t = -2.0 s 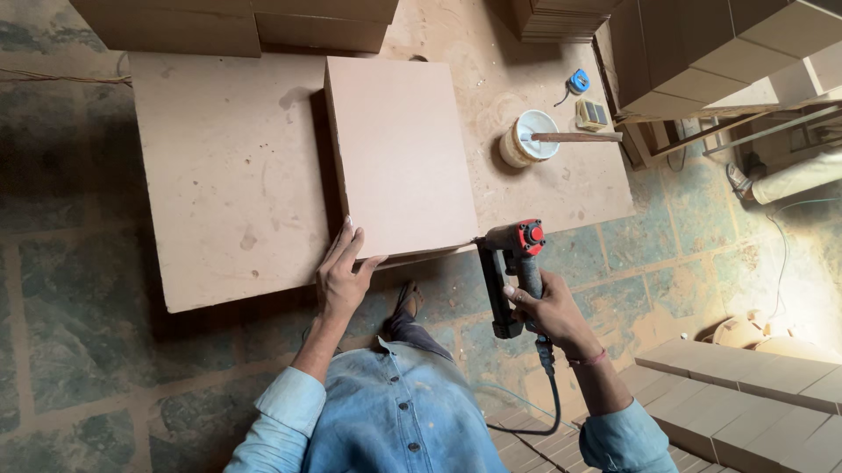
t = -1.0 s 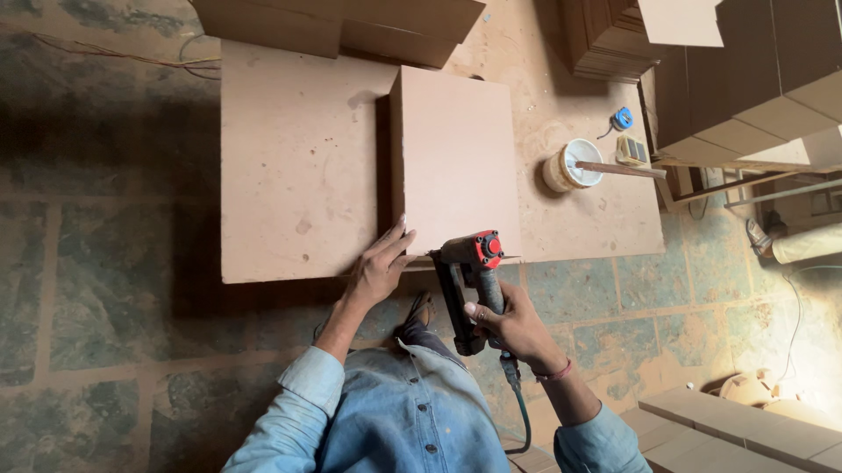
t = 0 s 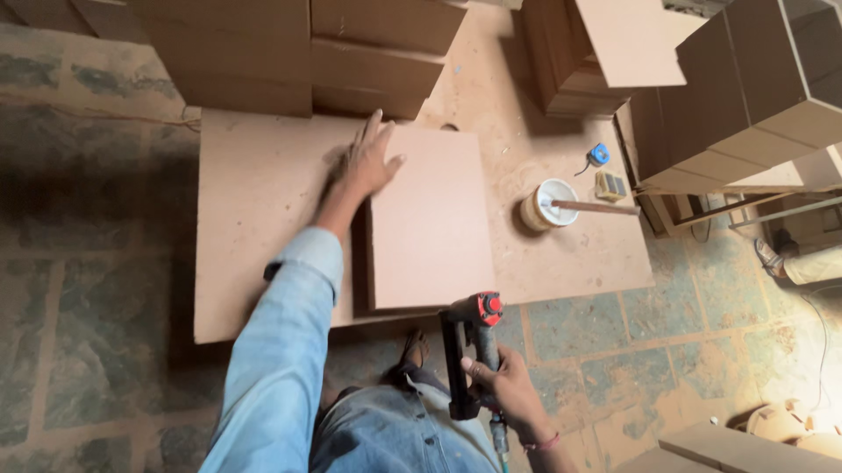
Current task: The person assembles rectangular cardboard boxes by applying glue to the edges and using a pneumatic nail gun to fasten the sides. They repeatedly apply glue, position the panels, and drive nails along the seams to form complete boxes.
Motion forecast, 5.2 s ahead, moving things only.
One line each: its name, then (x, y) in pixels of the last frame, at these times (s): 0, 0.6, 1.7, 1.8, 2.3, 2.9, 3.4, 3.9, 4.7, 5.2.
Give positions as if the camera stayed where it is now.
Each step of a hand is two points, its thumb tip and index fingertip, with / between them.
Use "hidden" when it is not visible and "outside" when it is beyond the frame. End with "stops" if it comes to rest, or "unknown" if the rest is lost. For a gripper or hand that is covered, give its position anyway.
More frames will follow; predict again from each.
rectangular brown box: (426, 217) (422, 268) (430, 265) (432, 265) (433, 265) (427, 265) (431, 273) (432, 275) (443, 269) (368, 225)
red and grey pneumatic nail gun: (474, 347) (573, 313) (536, 378) (519, 374) (498, 376) (451, 367) (399, 356) (398, 360) (472, 316) (514, 292)
left hand: (400, 159)/(388, 124) (355, 319)/(334, 288) (360, 322)/(345, 299) (359, 322)/(345, 299) (355, 320)/(346, 300) (354, 321)/(349, 304) (351, 321)/(355, 306) (352, 320)/(358, 305) (440, 286)/(447, 252) (371, 324)/(365, 321)
right hand: (465, 359)/(474, 364) (563, 326)/(568, 328) (522, 395)/(536, 401) (513, 401)/(526, 408) (486, 399)/(498, 402) (438, 393)/(456, 395) (392, 386)/(399, 378) (387, 390)/(402, 387) (339, 323)/(350, 316) (465, 285)/(469, 275)

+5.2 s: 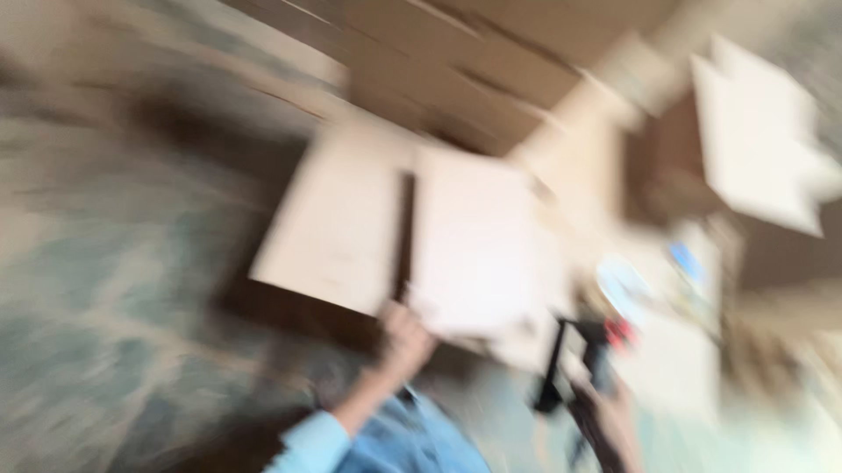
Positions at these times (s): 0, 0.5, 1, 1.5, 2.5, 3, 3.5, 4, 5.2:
rectangular brown box: (471, 243) (462, 241) (466, 238) (469, 233) (478, 234) (483, 251) (471, 265) (475, 263) (487, 266)
red and grey pneumatic nail gun: (583, 357) (564, 371) (559, 366) (522, 356) (488, 362) (580, 381) (587, 385) (574, 380) (489, 351)
left hand: (436, 330)/(434, 324) (430, 323)/(424, 296) (431, 321)/(427, 295) (433, 320)/(429, 294) (442, 241)/(443, 213) (427, 269)/(423, 223) (412, 299)/(407, 275) (415, 299)/(408, 276) (408, 299)/(411, 282)
right hand: (538, 331)/(543, 325) (554, 391)/(556, 377) (547, 385)/(551, 374) (513, 380)/(515, 362) (479, 386)/(490, 385) (564, 389)/(571, 396) (573, 401)/(577, 389) (559, 398)/(564, 387) (478, 376)/(484, 359)

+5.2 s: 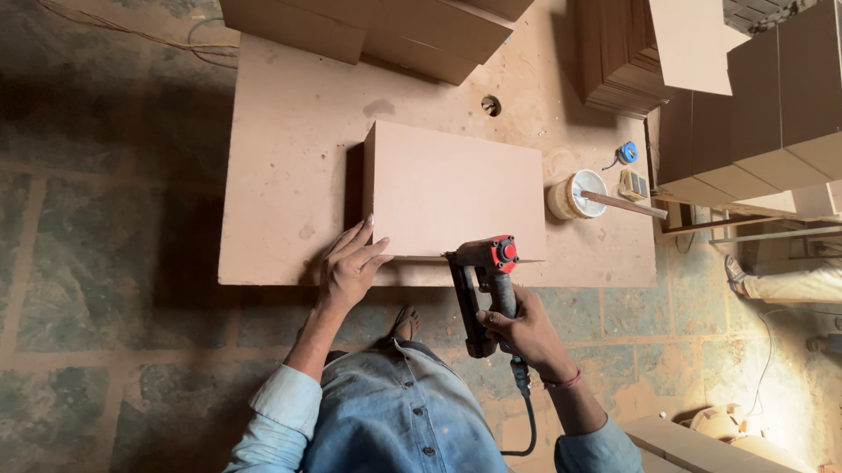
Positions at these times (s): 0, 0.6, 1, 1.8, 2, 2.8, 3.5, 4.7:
rectangular brown box: (454, 194) (462, 192) (459, 194) (395, 188) stops
red and grey pneumatic nail gun: (485, 288) (450, 284) (456, 287) (522, 280) (582, 290) (567, 262) (566, 263) (582, 262)
left hand: (386, 256)/(385, 238) (377, 252)/(391, 238) (378, 251)/(389, 237) (474, 305)/(467, 315) (544, 313)/(520, 323) (549, 313)/(533, 318) (552, 316)/(533, 321) (574, 311)/(552, 316)
right hand: (481, 315)/(481, 297) (445, 314)/(448, 299) (455, 315)/(460, 303) (552, 292)/(544, 283) (602, 290)/(590, 282) (609, 193)/(609, 171) (621, 191)/(631, 166) (642, 226)/(643, 221)

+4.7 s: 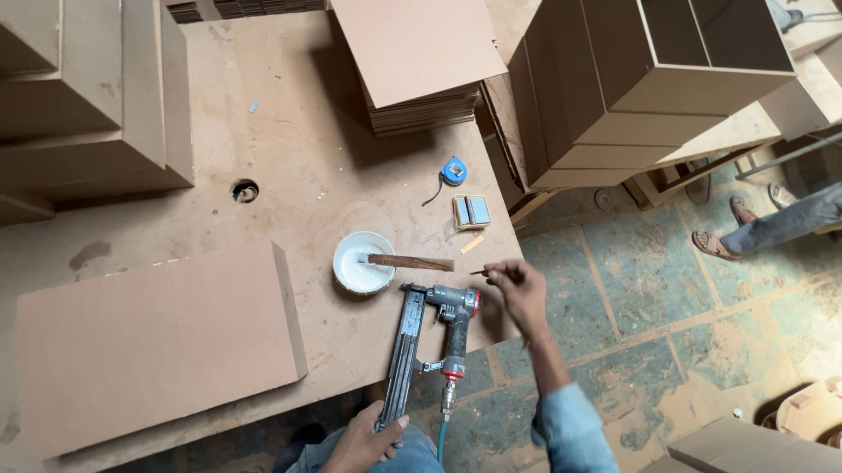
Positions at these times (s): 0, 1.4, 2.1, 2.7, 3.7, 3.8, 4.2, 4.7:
rectangular brown box: (158, 344) (158, 344) (158, 344) (158, 344) (158, 344) (158, 344) (209, 328) (220, 325)
red and grey pneumatic nail gun: (433, 336) (430, 339) (431, 341) (432, 338) (420, 373) (410, 395) outside outside
copper-coloured nail strip: (480, 272) (418, 306) (419, 302) (417, 299) hidden hidden hidden hidden
left hand: (405, 416)/(398, 418) (413, 423)/(400, 421) (411, 421)/(400, 422) (415, 391)/(395, 375) (385, 415)/(385, 410) (333, 456)/(337, 425) (102, 449)/(54, 417) (119, 436)/(84, 406)
right hand: (494, 273)/(493, 267) (443, 318)/(425, 297) (446, 329)/(429, 300) (446, 331)/(425, 299) (433, 382)/(429, 371) (422, 403)/(414, 394) outside outside

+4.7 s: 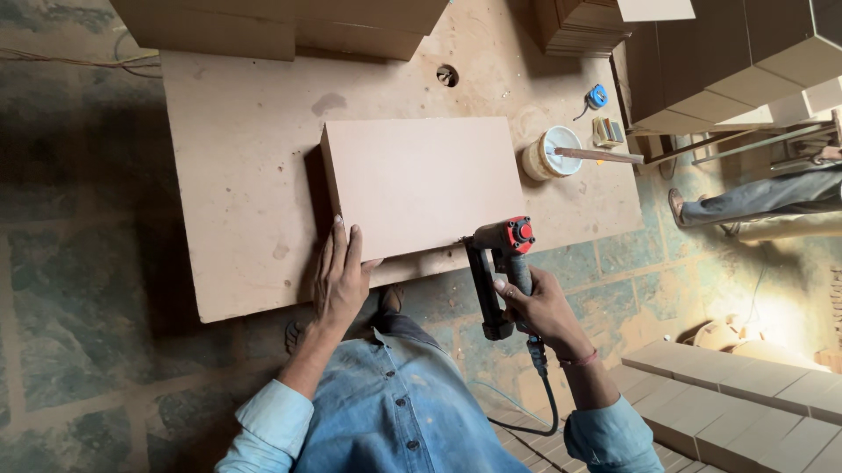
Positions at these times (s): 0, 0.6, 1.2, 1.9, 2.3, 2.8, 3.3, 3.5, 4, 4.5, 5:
rectangular brown box: (421, 187) (427, 183) (433, 181) (437, 178) (436, 177) (448, 200) (452, 222) (470, 197) (411, 188) (355, 187) (343, 186)
red and grey pneumatic nail gun: (503, 271) (497, 275) (459, 278) (429, 280) (437, 281) (588, 251) (589, 208) (593, 183) stops
wooden-handled glue brush: (596, 155) (596, 155) (596, 155) (596, 155) (596, 155) (596, 155) (596, 155) (596, 155) (581, 164) (580, 192) (577, 210)
left hand: (377, 260)/(354, 226) (378, 258)/(359, 226) (374, 259)/(368, 226) (355, 276)/(375, 226) (354, 274)/(372, 226) (392, 235)/(356, 213) (422, 256)/(381, 246) (431, 267)/(377, 203) (335, 238)/(293, 218) (263, 211)/(246, 188) (249, 189)/(239, 149)
right hand: (496, 279)/(505, 291) (491, 290)/(501, 295) (451, 294)/(464, 297) (420, 298)/(437, 300) (432, 300)/(445, 302) (600, 249)/(588, 250) (601, 208)/(591, 213) (631, 190)/(635, 175) (586, 174)/(579, 164) (590, 202)/(581, 200) (594, 228)/(580, 222)

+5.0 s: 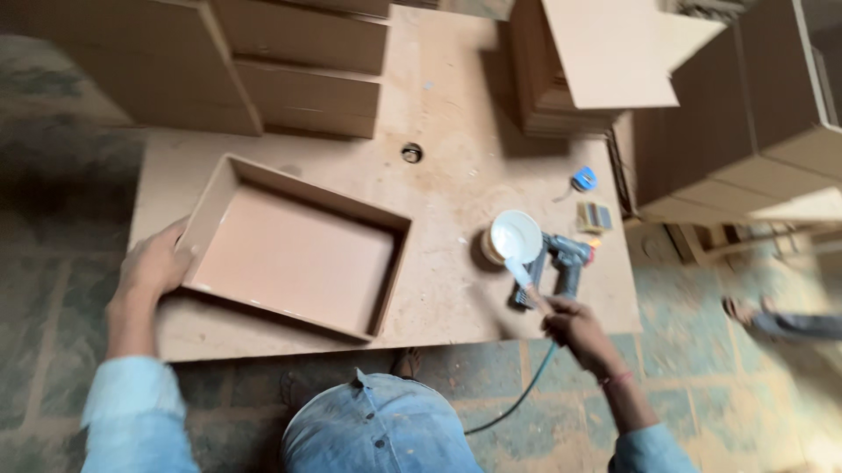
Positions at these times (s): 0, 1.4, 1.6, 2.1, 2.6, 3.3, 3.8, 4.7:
wooden-handled glue brush: (533, 292) (439, 314) (432, 289) (369, 310) (370, 325) (375, 338) (373, 349) (293, 337)
left hand: (190, 249)/(190, 216) (218, 291)/(186, 258) (220, 292)/(192, 263) (209, 287)/(203, 239) (272, 326)/(252, 302) (221, 283)/(237, 263) (295, 328)/(277, 303) (183, 258)/(209, 231)
right hand: (548, 315)/(536, 306) (440, 330)/(441, 303) (430, 306)/(434, 280) (376, 332)/(369, 299) (365, 340)/(366, 317) (369, 362)/(369, 331) (370, 362)/(378, 339) (307, 364)/(294, 328)

